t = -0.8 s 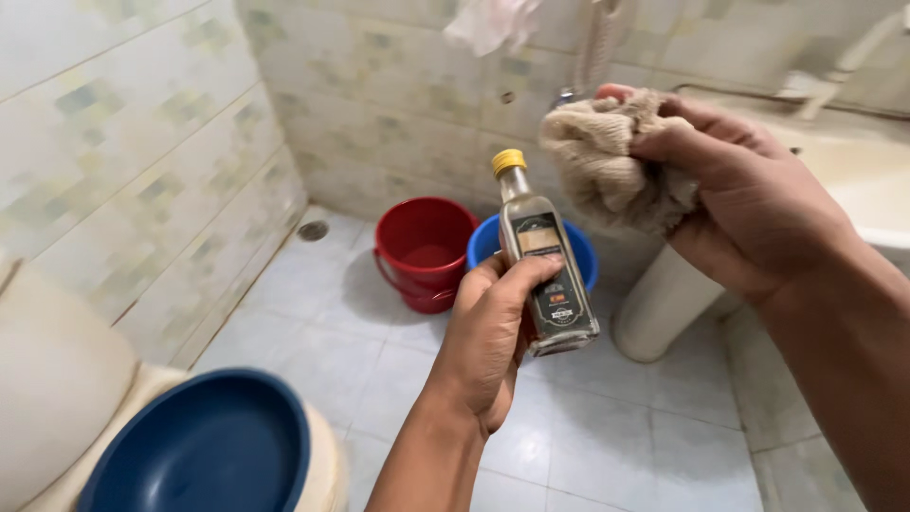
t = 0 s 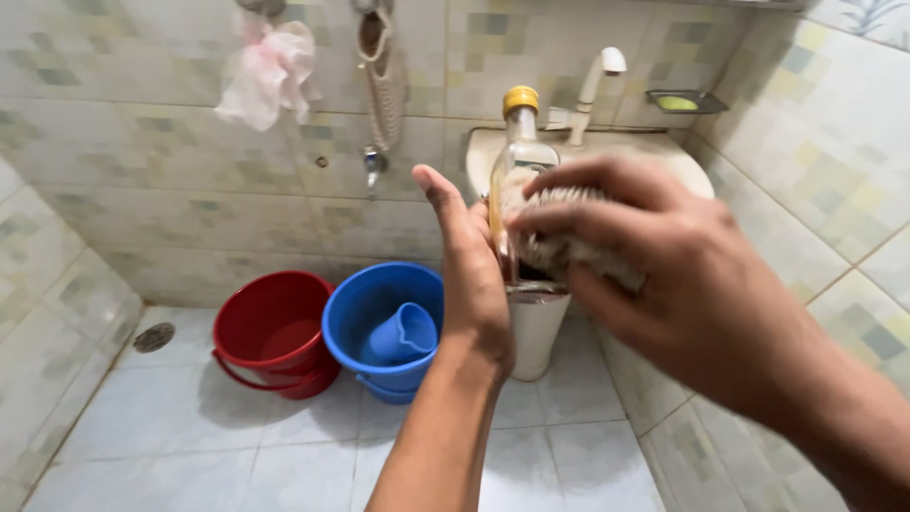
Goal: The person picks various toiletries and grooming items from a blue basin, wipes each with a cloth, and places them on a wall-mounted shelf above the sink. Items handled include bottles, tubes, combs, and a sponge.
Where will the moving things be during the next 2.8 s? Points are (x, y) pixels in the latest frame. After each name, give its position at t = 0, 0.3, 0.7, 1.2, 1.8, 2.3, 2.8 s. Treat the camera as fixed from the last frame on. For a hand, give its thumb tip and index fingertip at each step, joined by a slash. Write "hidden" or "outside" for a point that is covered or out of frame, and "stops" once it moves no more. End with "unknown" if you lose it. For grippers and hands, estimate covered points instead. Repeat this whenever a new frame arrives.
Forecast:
glass olive oil bottle with yellow cap: (525, 196) (589, 175) (682, 161) (710, 124) (723, 124) (709, 66) outside
beige knitted cloth: (569, 230) (645, 259) (806, 125) (800, 202) (800, 198) (760, 106) (757, 7)
left hand: (420, 179)/(543, 186) (528, 145)/(605, 171) (680, 145)/(694, 161) (707, 109)/(717, 127) (726, 108)/(737, 118) (673, 42)/(716, 52) (661, 10)/outside
right hand: (572, 268)/(526, 224) (656, 308)/(609, 270) (875, 78)/(810, 115) (788, 169)/(766, 167) (781, 134)/(759, 179) (725, 69)/(703, 90) outside

